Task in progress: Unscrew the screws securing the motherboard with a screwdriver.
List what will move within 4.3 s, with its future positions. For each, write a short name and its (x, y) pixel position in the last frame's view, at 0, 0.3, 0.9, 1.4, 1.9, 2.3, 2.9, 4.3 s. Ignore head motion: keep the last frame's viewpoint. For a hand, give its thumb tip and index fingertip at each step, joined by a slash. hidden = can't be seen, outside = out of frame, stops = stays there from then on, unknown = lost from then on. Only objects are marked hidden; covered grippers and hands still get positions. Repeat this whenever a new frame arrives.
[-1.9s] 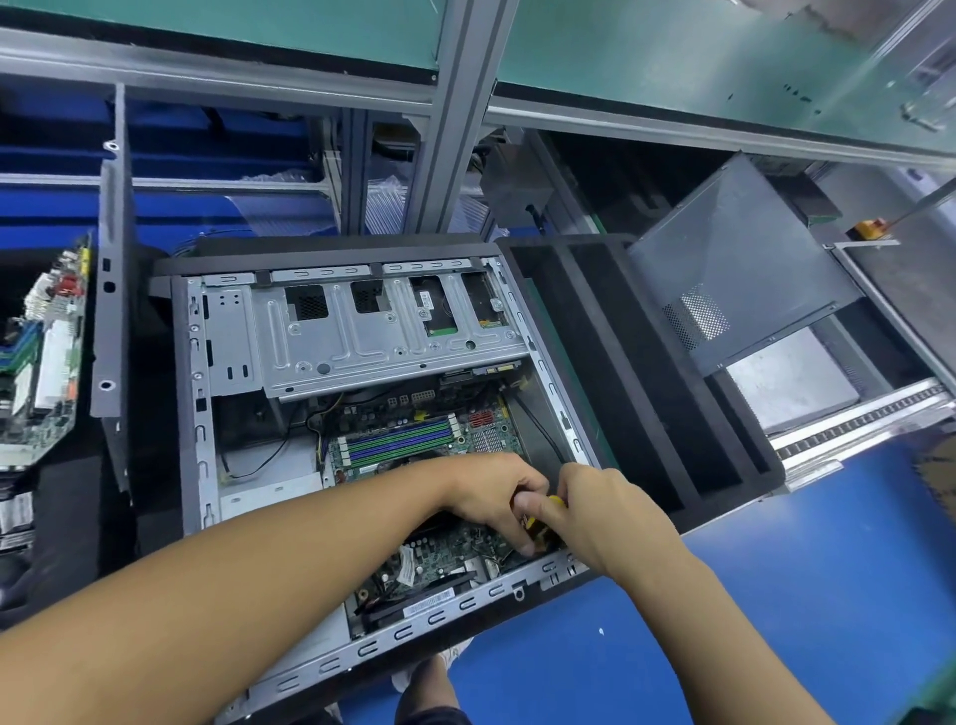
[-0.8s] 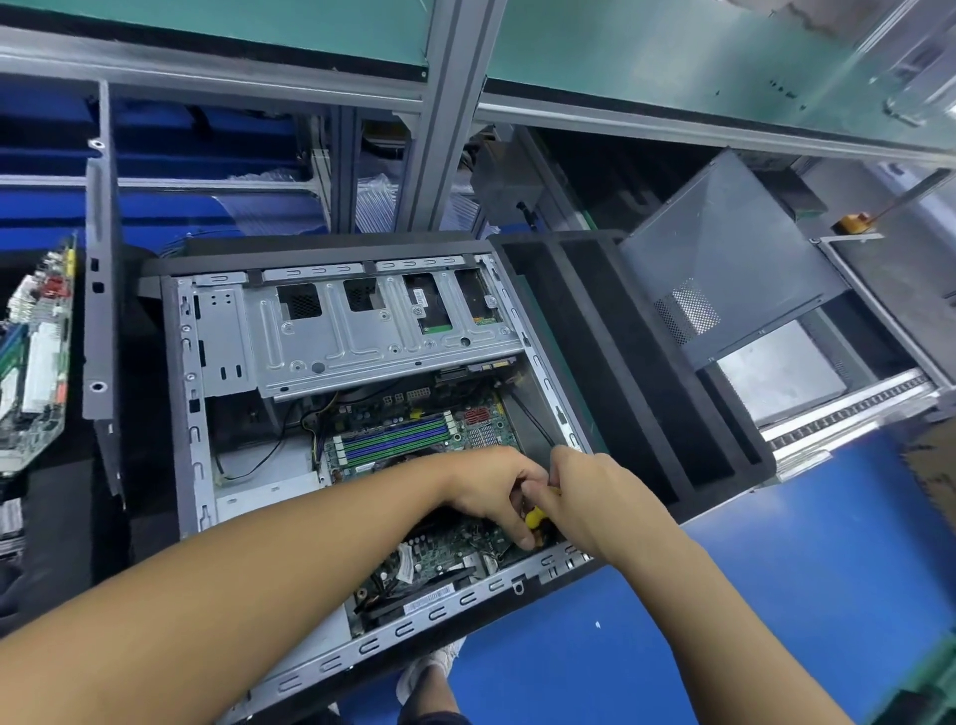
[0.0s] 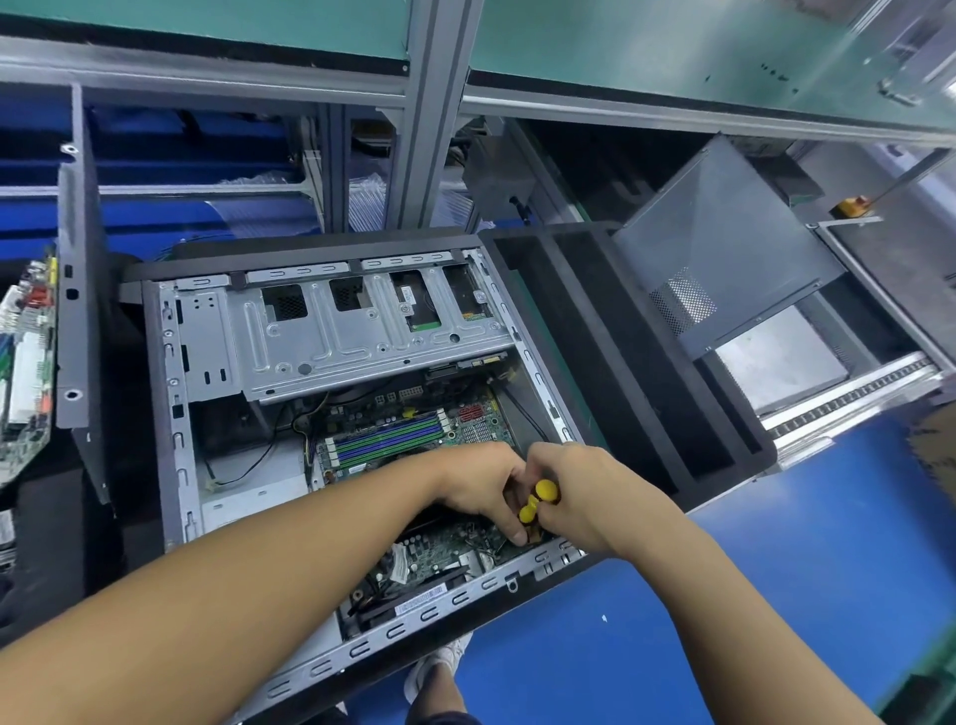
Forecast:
yellow and black screwdriver: (535, 504) (535, 500) (534, 499) (530, 509) (539, 500) (553, 473) (666, 377) (746, 413)
left hand: (525, 540)/(522, 516) (528, 541)/(525, 511) (520, 531)/(526, 510) (520, 541)/(522, 504) (488, 537)/(506, 517) (506, 529)/(508, 515) (545, 382)/(547, 403) (613, 416)/(622, 418)
right hand: (536, 500)/(533, 485) (526, 484)/(538, 478) (530, 494)/(532, 486) (532, 488)/(530, 486) (551, 478)/(545, 477) (570, 444)/(566, 451) (694, 375)/(693, 388) (756, 431)/(744, 422)

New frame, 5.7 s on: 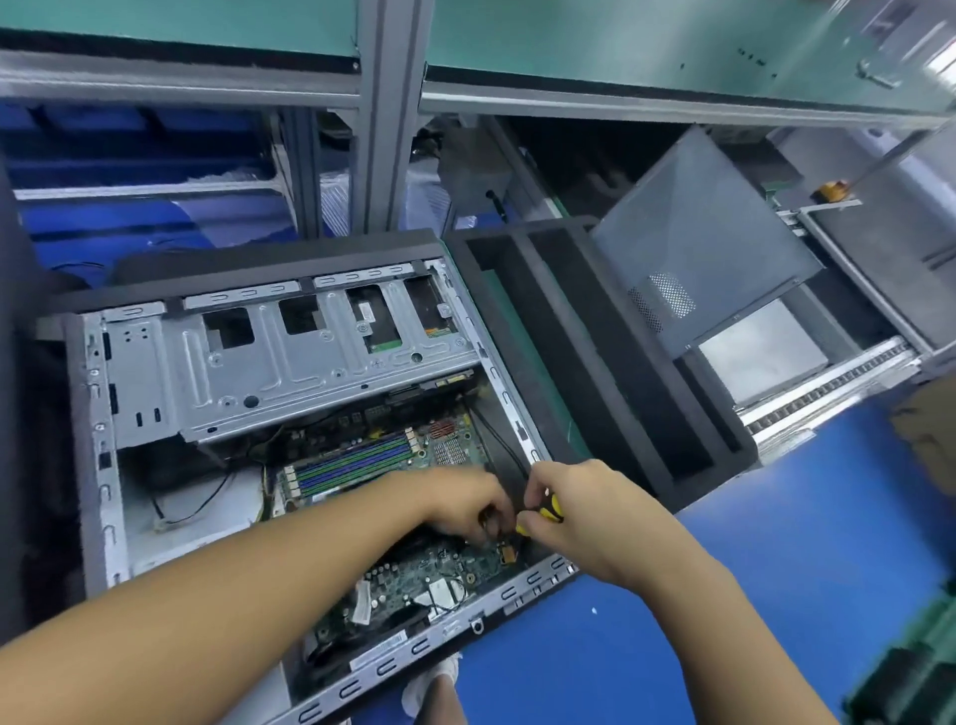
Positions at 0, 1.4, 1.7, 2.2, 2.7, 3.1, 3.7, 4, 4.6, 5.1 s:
yellow and black screwdriver: (538, 517) hidden hidden hidden hidden hidden (530, 521) (532, 534) (534, 531) (533, 548)
left hand: (485, 546)/(496, 532) (474, 509)/(478, 496) (470, 513)/(481, 495) (465, 507)/(476, 498) (484, 566)/(472, 552) (494, 539)/(497, 541) (515, 555)/(524, 541) (522, 551)/(528, 533) (529, 559)/(536, 538) (528, 559)/(525, 540)
right hand: (516, 510)/(533, 505) (529, 520)/(534, 533) (534, 519)/(537, 529) (531, 522)/(532, 531) (514, 522)/(513, 510) (481, 506)/(514, 511) (524, 524)/(527, 510) (524, 543)/(535, 516) (528, 528)/(539, 515) (517, 509)/(561, 514)

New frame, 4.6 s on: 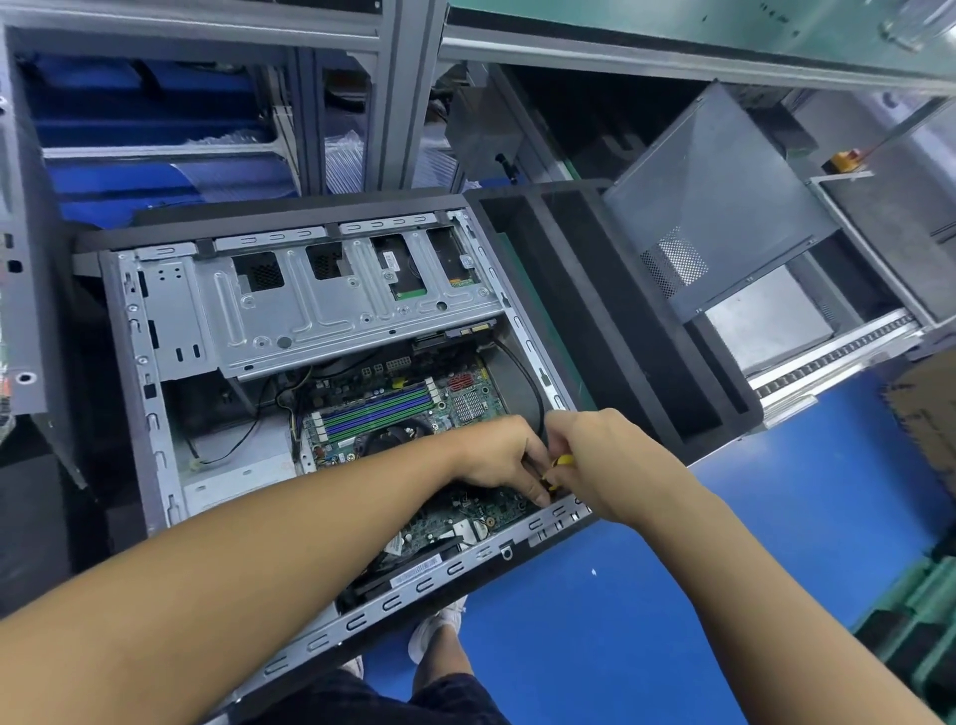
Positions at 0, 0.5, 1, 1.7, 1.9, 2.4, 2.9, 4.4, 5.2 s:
left hand: (549, 499)/(555, 482) (548, 500)/(545, 483) (548, 500)/(544, 480) (550, 500)/(548, 470) (544, 499)/(555, 483) (538, 495)/(553, 473) (542, 497)/(555, 471) (547, 496)/(544, 465) (542, 497)/(544, 473)
right hand: (553, 467)/(564, 453) (542, 449)/(585, 454) (532, 461)/(564, 452) (546, 448)/(582, 459) (559, 466)/(559, 457) (561, 457)/(566, 449) (554, 449)/(574, 447) (543, 439)/(574, 444) (544, 460)/(553, 447)

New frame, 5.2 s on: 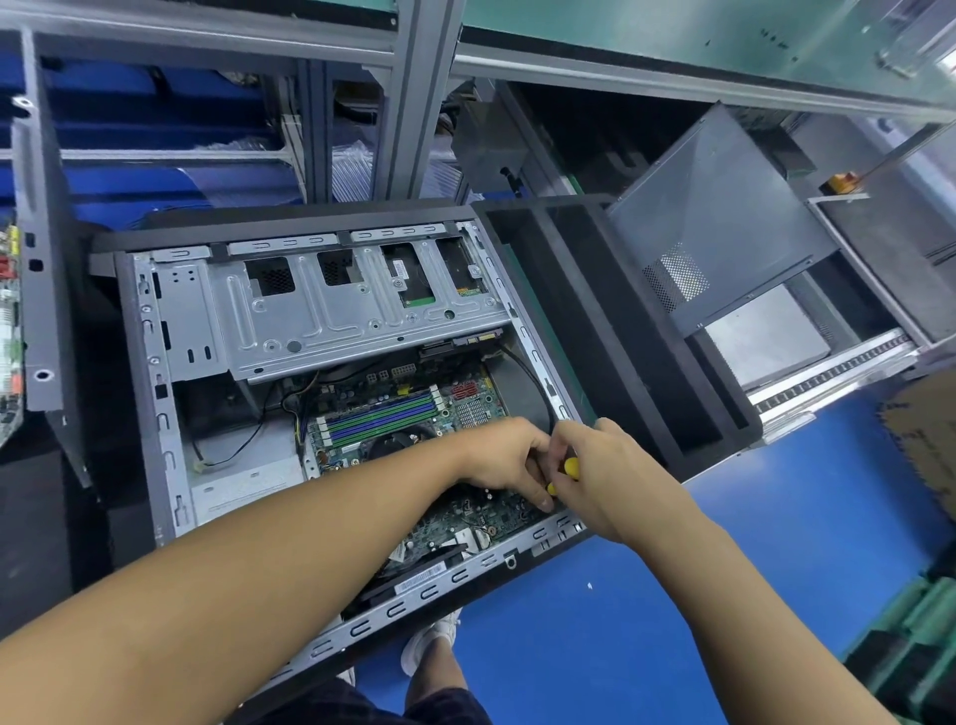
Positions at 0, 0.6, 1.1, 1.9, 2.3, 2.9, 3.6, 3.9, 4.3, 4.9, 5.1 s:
yellow and black screwdriver: (563, 475) (563, 459) (570, 470) (559, 482) (565, 471) (592, 454) (733, 337) (784, 372) (773, 391) (755, 370) (753, 354)
left hand: (545, 507)/(547, 483) (551, 506)/(548, 474) (547, 508)/(545, 478) (504, 476)/(524, 477) (511, 515)/(528, 481) (516, 470)/(524, 472) (586, 330)/(596, 338) (629, 375)/(637, 373) (639, 418)/(643, 423) (628, 401)/(630, 405) (634, 386)/(643, 397)
right hand: (549, 470)/(557, 458) (540, 458)/(567, 451) (542, 459)/(577, 455) (564, 459)/(572, 454) (577, 445)/(586, 439) (610, 429)/(622, 428) (767, 296)/(762, 340) (791, 350)/(804, 375) (780, 374)/(793, 392) (762, 354)/(770, 363) (756, 335)/(770, 347)

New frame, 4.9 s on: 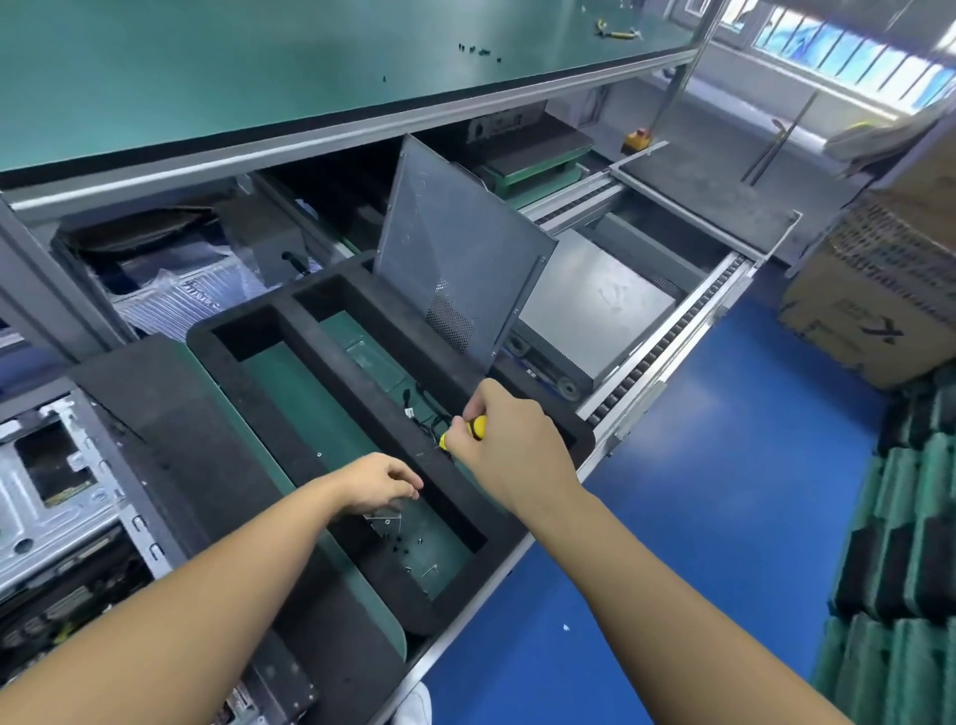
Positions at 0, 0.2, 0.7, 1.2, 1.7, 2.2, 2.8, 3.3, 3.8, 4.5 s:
yellow and black screwdriver: (457, 437) (425, 432) (134, 531) (38, 661) (46, 637) (70, 625) (68, 628) (64, 626) (80, 621) (24, 641)
left hand: (407, 489)/(416, 490) (390, 480)/(407, 486) (168, 537)/(186, 562) (87, 677)/(106, 678) (31, 640)/(47, 636) (96, 630)/(119, 603) (126, 621)/(142, 605) (124, 617)/(141, 603) (129, 620)/(145, 597) (102, 618)/(110, 608)
right hand: (456, 416)/(473, 420) (418, 409)/(444, 414) (100, 449)/(165, 482) (11, 606)/(79, 615) (20, 622)/(73, 602) (54, 609)/(84, 589) (47, 602)/(79, 583) (34, 609)/(76, 582) (86, 601)/(70, 589) outside/(45, 573)

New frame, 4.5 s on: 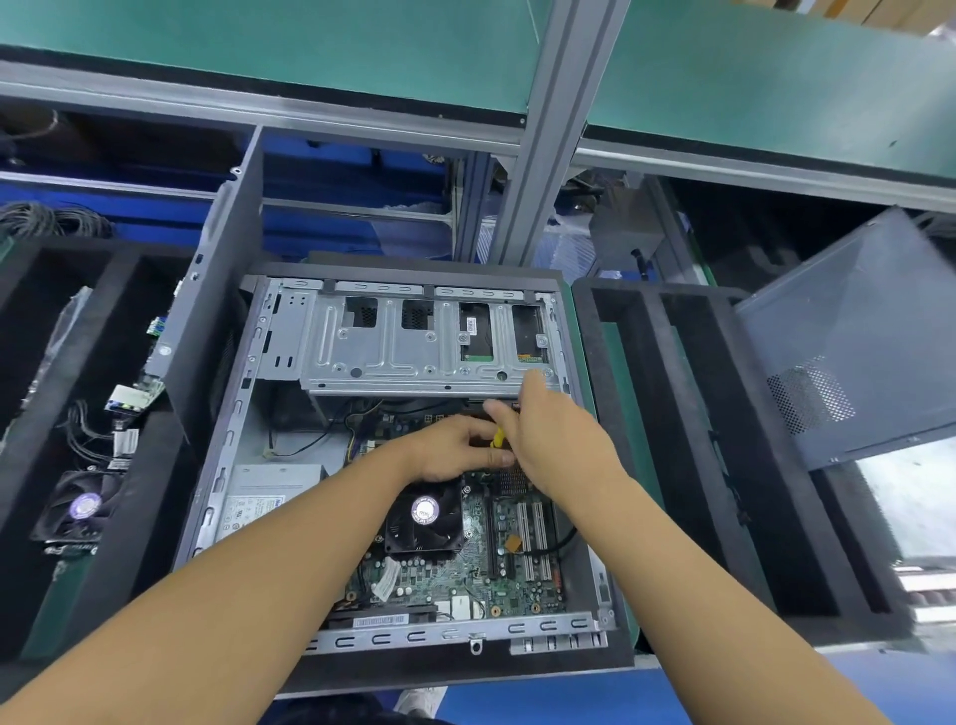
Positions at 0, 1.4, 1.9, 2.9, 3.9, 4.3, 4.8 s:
yellow and black screwdriver: (499, 438) (501, 436) (503, 427) (505, 427) (502, 430) (507, 418) (505, 412)
left hand: (522, 455)/(528, 452) (508, 462)/(502, 451) (506, 462)/(503, 448) (504, 455)/(508, 434) (501, 466)/(503, 449) (506, 461)/(501, 451) (500, 450)/(504, 446)
right hand: (492, 401)/(527, 406) (489, 404)/(522, 398) (495, 416)/(498, 402) (507, 411)/(498, 401) (500, 400)/(517, 398) (493, 404)/(511, 397) (500, 413)/(492, 405)

